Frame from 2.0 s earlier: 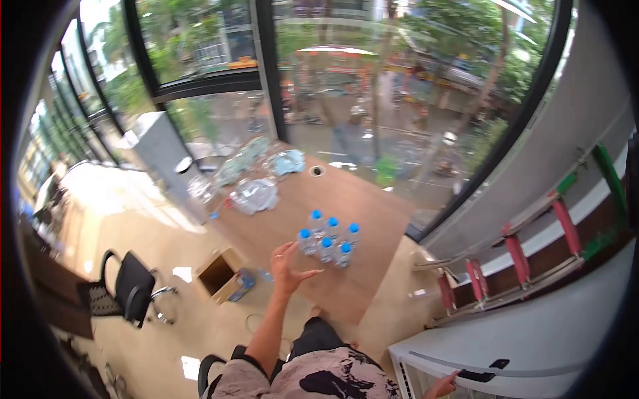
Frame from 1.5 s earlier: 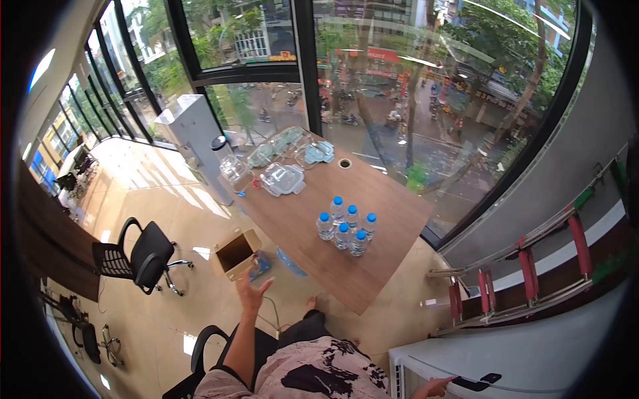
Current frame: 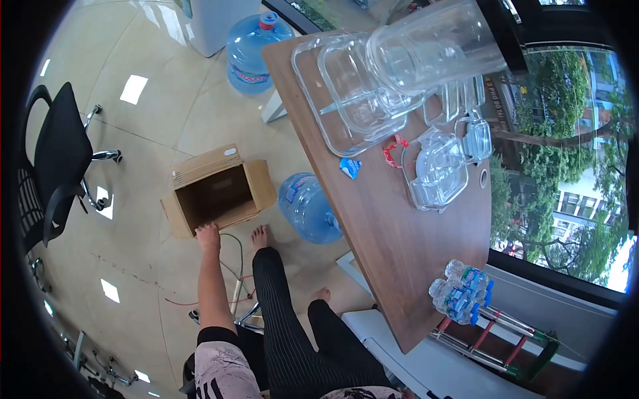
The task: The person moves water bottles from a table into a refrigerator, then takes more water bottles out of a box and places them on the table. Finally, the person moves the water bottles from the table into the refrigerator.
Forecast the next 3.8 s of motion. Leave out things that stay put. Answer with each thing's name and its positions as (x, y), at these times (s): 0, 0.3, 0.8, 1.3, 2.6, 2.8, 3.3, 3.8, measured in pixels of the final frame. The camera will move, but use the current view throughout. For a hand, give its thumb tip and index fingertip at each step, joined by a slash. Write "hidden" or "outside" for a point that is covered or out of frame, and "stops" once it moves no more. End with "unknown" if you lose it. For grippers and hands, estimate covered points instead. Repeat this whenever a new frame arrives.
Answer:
open cardboard box: (218, 195) (211, 223) outside (515, 366) (529, 307) stops
blue-capped water bottle: (455, 305) (455, 305) (455, 305) (455, 305) hidden hidden hidden (463, 344)
left hand: (214, 228)/(211, 221) (215, 263)/(215, 258) outside (490, 396)/(487, 397) (521, 374)/(542, 356) (517, 380)/(541, 362) (519, 366)/(537, 355) (547, 361)/(560, 356)
right hand: (397, 378)/(400, 380) (384, 375)/(385, 377) (369, 356)/(365, 353) (373, 346)/(369, 344) (482, 315)/(492, 308) (471, 308)/(480, 301) (455, 297)/(461, 290) (473, 328)/(480, 322)

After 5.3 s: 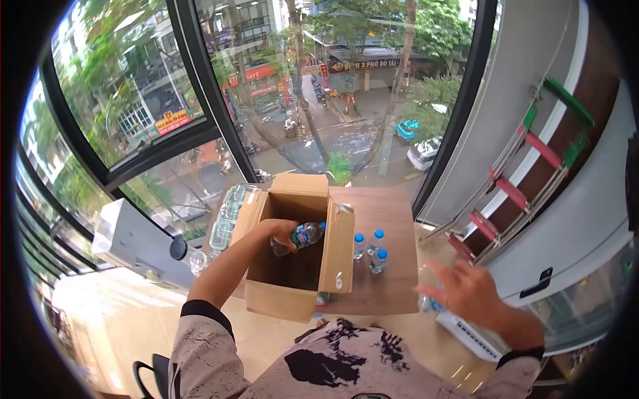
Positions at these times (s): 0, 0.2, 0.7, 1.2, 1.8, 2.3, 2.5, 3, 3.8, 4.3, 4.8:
blue-capped water bottle: (299, 237) (305, 242) (317, 254) (321, 256) (308, 293) (308, 306) (306, 308) (291, 308) (294, 302) (298, 297) (298, 297)
blue-capped water bottle: (432, 302) (426, 310) (403, 306) (361, 295) (359, 284) (360, 285) (361, 285) (357, 286) (360, 296) (385, 252) (285, 258)
left hand: (294, 253)/(295, 235) (296, 257)/(298, 247) (316, 245)/(318, 245) (317, 248)/(318, 246) (298, 299)/(302, 293) (298, 306)/(301, 301) (298, 307)/(302, 303) (298, 305)/(304, 302) (293, 299)/(301, 296) (288, 269)/(279, 256) (265, 256)/(254, 241)
right hand: (423, 292)/(434, 263) (424, 307)/(438, 281) (406, 322)/(425, 300) (366, 296)/(377, 287) (357, 279)/(367, 280) (358, 279)/(371, 276) (355, 283)/(370, 278) (350, 281)/(366, 283) (363, 292)/(370, 283) (417, 243)/(424, 241) (313, 264)/(315, 238)

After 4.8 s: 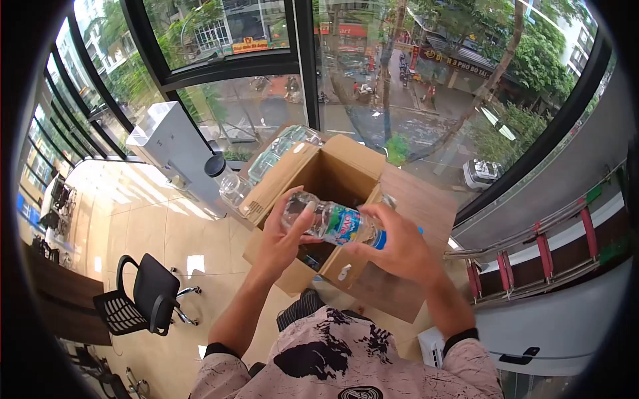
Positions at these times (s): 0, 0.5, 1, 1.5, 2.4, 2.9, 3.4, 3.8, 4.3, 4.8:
blue-capped water bottle: (333, 222) (319, 209) (326, 236) (330, 251) (330, 228) (330, 228) (317, 238) (311, 242) hidden hidden
blue-capped water bottle: hidden hidden hidden hidden hidden (405, 257) (405, 262) (434, 257) (391, 193) (330, 176)
left hand: (309, 210)/(303, 189) (278, 263)/(284, 231) (288, 264)/(297, 252) (290, 262)/(295, 256) (305, 263)/(304, 256) (317, 252)/(313, 243) (316, 233)/(319, 231) (312, 245)/(317, 242) (335, 224)/(351, 216) (311, 193)/(325, 166)
right hand: (355, 239)/(368, 213) (332, 226)/(332, 210) (336, 265)/(338, 260) (329, 265)/(331, 261) (322, 234)/(325, 232) (408, 258)/(422, 252) (406, 263)/(414, 258) (436, 264)/(449, 257) (422, 196)/(431, 188) (353, 189)/(359, 162)

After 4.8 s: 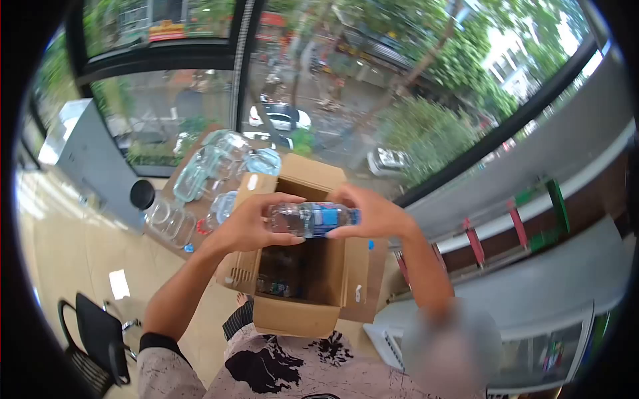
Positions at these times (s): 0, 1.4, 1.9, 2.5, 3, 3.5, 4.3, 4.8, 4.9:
blue-capped water bottle: (313, 219) hidden (280, 250) (281, 254) hidden hidden hidden hidden (332, 259)
left hand: (298, 242)/(305, 206) (263, 269)/(258, 235) (262, 267)/(258, 235) (260, 268)/(257, 237) (261, 267)/(256, 238) stops
right hand: (338, 230)/(337, 197) (273, 250)/(278, 238) (275, 258)/(279, 247) (281, 263)/(285, 253) (283, 254)/(286, 244) (280, 254)/(283, 243) (267, 247)/(268, 238) (280, 261)/(281, 256) (304, 263)/(305, 254)

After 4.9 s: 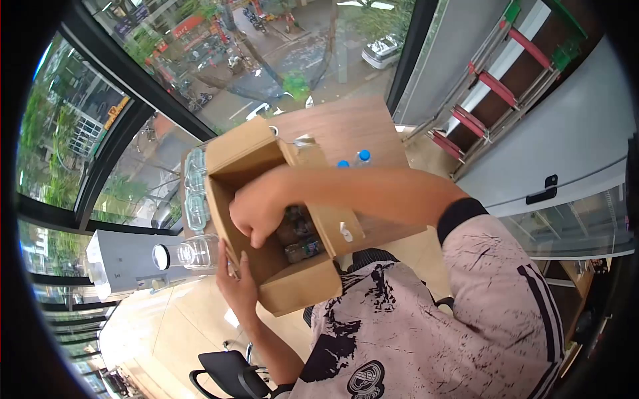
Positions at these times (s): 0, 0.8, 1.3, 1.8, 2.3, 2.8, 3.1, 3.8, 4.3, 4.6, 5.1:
blue-capped water bottle: (361, 160) (362, 160) (333, 122) (217, 240) (239, 216) (261, 206) (286, 198) (282, 204) stops
left hand: (244, 257)/(225, 240) (237, 251)/(224, 240) (281, 228)/(246, 195) (213, 236)/(216, 224) (218, 253)/(203, 231) (255, 266)/(221, 240) (253, 267)/(227, 240) (255, 267)/(231, 239) (252, 265)/(232, 250) stops
right hand: (264, 238)/(266, 225) (362, 157)/(365, 148) (392, 80)/(393, 77) (257, 241)/(216, 212) (265, 222)/(244, 199) (284, 208)/(268, 190) (292, 203)/(289, 198) (282, 198)/(285, 199) (255, 208)/(255, 199) (331, 133)/(333, 126) (343, 166)/(349, 156)

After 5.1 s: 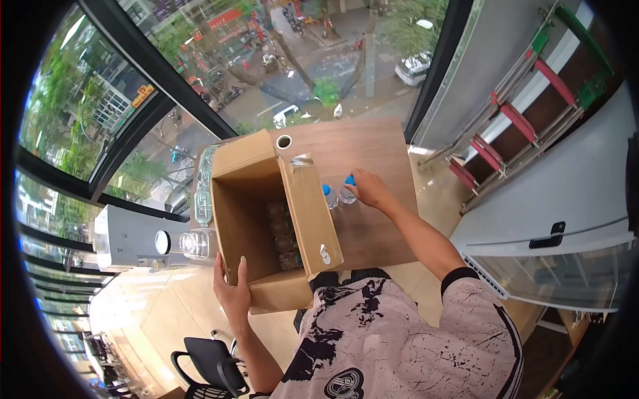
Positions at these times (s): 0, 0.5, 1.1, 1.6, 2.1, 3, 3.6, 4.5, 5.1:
blue-capped water bottle: (349, 190) (316, 196) (226, 333) (209, 246) (221, 256) (309, 251) (279, 254) stops
blue-capped water bottle: (329, 197) hidden hidden hidden hidden hidden hidden (348, 188) (325, 218)
left hand: (239, 263)/(223, 254) outside unknown
right hand: (346, 186)/(354, 177) (384, 138)/(396, 117) (266, 291)/(285, 250) (212, 209)/(232, 196) (254, 255)/(233, 235) (310, 255)/(302, 245) (245, 166)/(264, 168) (341, 192)/(348, 176) (363, 211)/(365, 161)

